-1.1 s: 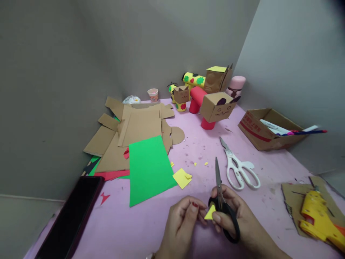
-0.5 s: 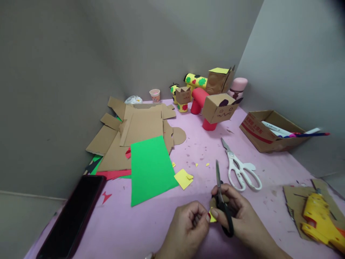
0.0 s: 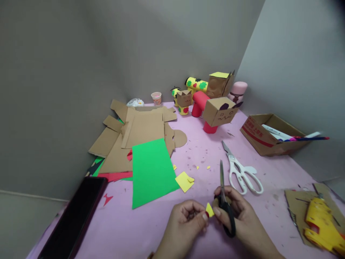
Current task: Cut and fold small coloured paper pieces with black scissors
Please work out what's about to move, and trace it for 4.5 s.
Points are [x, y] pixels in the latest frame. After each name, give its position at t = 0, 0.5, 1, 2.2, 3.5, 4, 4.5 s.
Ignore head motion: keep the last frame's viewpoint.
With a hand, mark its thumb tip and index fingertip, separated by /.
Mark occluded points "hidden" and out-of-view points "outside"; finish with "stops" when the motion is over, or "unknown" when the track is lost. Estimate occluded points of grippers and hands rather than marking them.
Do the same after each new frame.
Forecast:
black scissors: [224, 200] [205, 220] [205, 214] [206, 218] stops
small yellow paper piece: [210, 210] [193, 195] [193, 194] [193, 195] [194, 195] [195, 196] [194, 198]
left hand: [210, 212]/[206, 220] [194, 198]/[193, 208] [199, 201]/[197, 209] [197, 201]/[195, 211] [195, 200]/[194, 207] [197, 206]/[194, 214] [194, 206]/[190, 211]
right hand: [209, 210]/[214, 198] [203, 240]/[197, 214] [200, 233]/[195, 217] [200, 236]/[195, 217] [202, 234]/[195, 224] [201, 234]/[197, 226] [203, 237]/[199, 229]

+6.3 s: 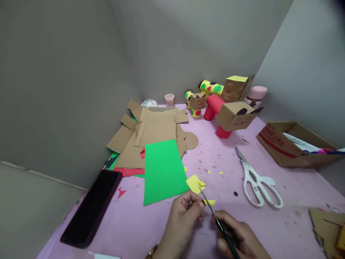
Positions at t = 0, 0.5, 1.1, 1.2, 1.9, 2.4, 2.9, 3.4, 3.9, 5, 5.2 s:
black scissors: [217, 222] [217, 225] [219, 226] [219, 227] [218, 226] [238, 212] [235, 212] [237, 210] [235, 213] [222, 224] [220, 224]
small yellow paper piece: [206, 203] [205, 205] [205, 208] [205, 208] [203, 206] [222, 220] [221, 217] [221, 219] [221, 219] [209, 207] [209, 206]
left hand: [205, 202]/[203, 210] [203, 206]/[200, 210] [202, 208]/[199, 212] [202, 209]/[199, 212] [202, 207]/[199, 210] [222, 220]/[216, 225] [220, 218]/[216, 224] [222, 219]/[218, 228] [226, 222]/[219, 227] [211, 203]/[207, 209] [211, 205]/[208, 211]
right hand: [212, 241]/[211, 232] [214, 247]/[214, 239] [215, 248]/[215, 242] [216, 249]/[215, 243] [216, 246]/[213, 237] [221, 219]/[226, 205] [220, 219]/[224, 204] [222, 217]/[226, 203] [222, 222]/[225, 206] [217, 247]/[211, 220] [217, 249]/[211, 223]

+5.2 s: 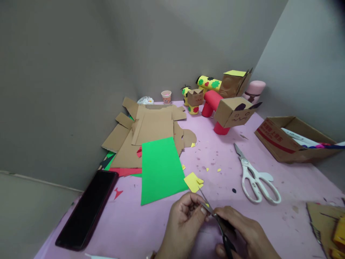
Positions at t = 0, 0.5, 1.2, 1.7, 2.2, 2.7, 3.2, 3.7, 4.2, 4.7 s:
black scissors: [218, 222] [218, 222] [219, 223] [224, 216] [234, 207] [236, 210] [222, 216] [216, 222] [232, 202] [235, 200]
small yellow paper piece: [207, 205] [205, 207] [205, 206] [208, 205] [215, 212] [221, 219] [208, 206] [206, 202] [188, 189] [190, 190]
left hand: [210, 204]/[206, 210] [210, 206]/[205, 214] [209, 204]/[204, 212] [210, 203]/[207, 212] [217, 210]/[213, 216] [226, 222]/[218, 226] [213, 207]/[207, 213] [211, 205]/[208, 210] [192, 191]/[191, 193] [193, 191]/[191, 193]
right hand: [216, 247]/[210, 221] [216, 247]/[210, 223] [216, 244]/[208, 222] [221, 237]/[210, 217] [226, 219]/[220, 199] [218, 220]/[221, 204] [216, 233]/[207, 214] [215, 234]/[207, 214] [249, 218]/[218, 199] [272, 209]/[222, 195]

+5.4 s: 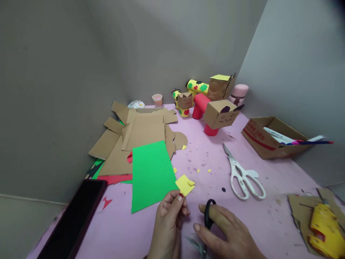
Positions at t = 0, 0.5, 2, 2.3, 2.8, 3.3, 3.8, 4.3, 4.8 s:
black scissors: [206, 234] [218, 217] [208, 225] stops
small yellow paper piece: [182, 193] [196, 207] [198, 207] [198, 207] [199, 207] [199, 209] [200, 212] [199, 211] [196, 208]
left hand: [185, 194]/[182, 197] [197, 207]/[195, 213] [198, 211]/[198, 214] [199, 211]/[198, 216] [198, 211]/[198, 217] [200, 211]/[198, 217] [205, 212]/[199, 220] [202, 212]/[198, 218] [197, 209]/[195, 215]
right hand: [206, 231]/[193, 229] [205, 227]/[204, 211] [205, 247]/[199, 221] [205, 244]/[199, 218] [206, 241]/[201, 219] [206, 245]/[202, 223] [205, 246]/[201, 227] [204, 249]/[200, 223] [205, 250]/[202, 240]

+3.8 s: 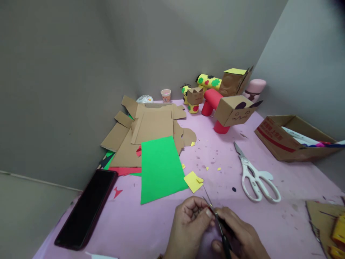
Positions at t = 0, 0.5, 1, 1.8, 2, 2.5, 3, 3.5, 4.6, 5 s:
left hand: [216, 209]/[209, 216] [213, 209]/[208, 215] [207, 205]/[205, 211] [209, 204]/[206, 213] [211, 205]/[208, 215] [210, 207]/[206, 215] [207, 201]/[208, 209] [211, 204]/[208, 211] [211, 205]/[208, 211] [209, 205]/[206, 213]
right hand: [214, 242]/[210, 223] [212, 245]/[209, 219] [214, 246]/[210, 236] [211, 241]/[207, 220] [213, 240]/[207, 223] [215, 245]/[208, 223] [213, 244]/[207, 229] [213, 241]/[207, 219] [213, 243]/[211, 233] [211, 243]/[206, 224]

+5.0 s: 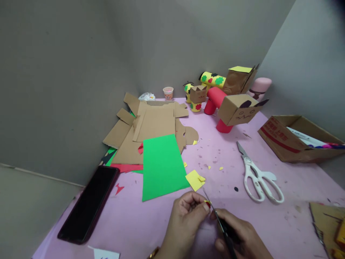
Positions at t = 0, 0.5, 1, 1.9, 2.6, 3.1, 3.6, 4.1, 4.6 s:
black scissors: [219, 220] [220, 222] [221, 222] [218, 224] [224, 215] [226, 204] [239, 195] [227, 198] [215, 192]
small yellow paper piece: [208, 202] [207, 203] [205, 202] [205, 205] [204, 201] [204, 193] [216, 167] [216, 161] [216, 161]
left hand: [212, 204]/[208, 211] [210, 207]/[206, 210] [207, 206]/[206, 209] [206, 210]/[206, 210] [205, 205]/[204, 208] [202, 192]/[204, 201] [213, 167]/[216, 172] [190, 164]/[192, 163] [192, 181]/[192, 181]
right hand: [212, 241]/[207, 222] [212, 241]/[209, 223] [216, 237]/[208, 216] [214, 243]/[206, 224] [216, 228]/[210, 217] [215, 209]/[214, 201] [230, 192]/[225, 187] [216, 199]/[216, 191] [218, 206]/[216, 184]

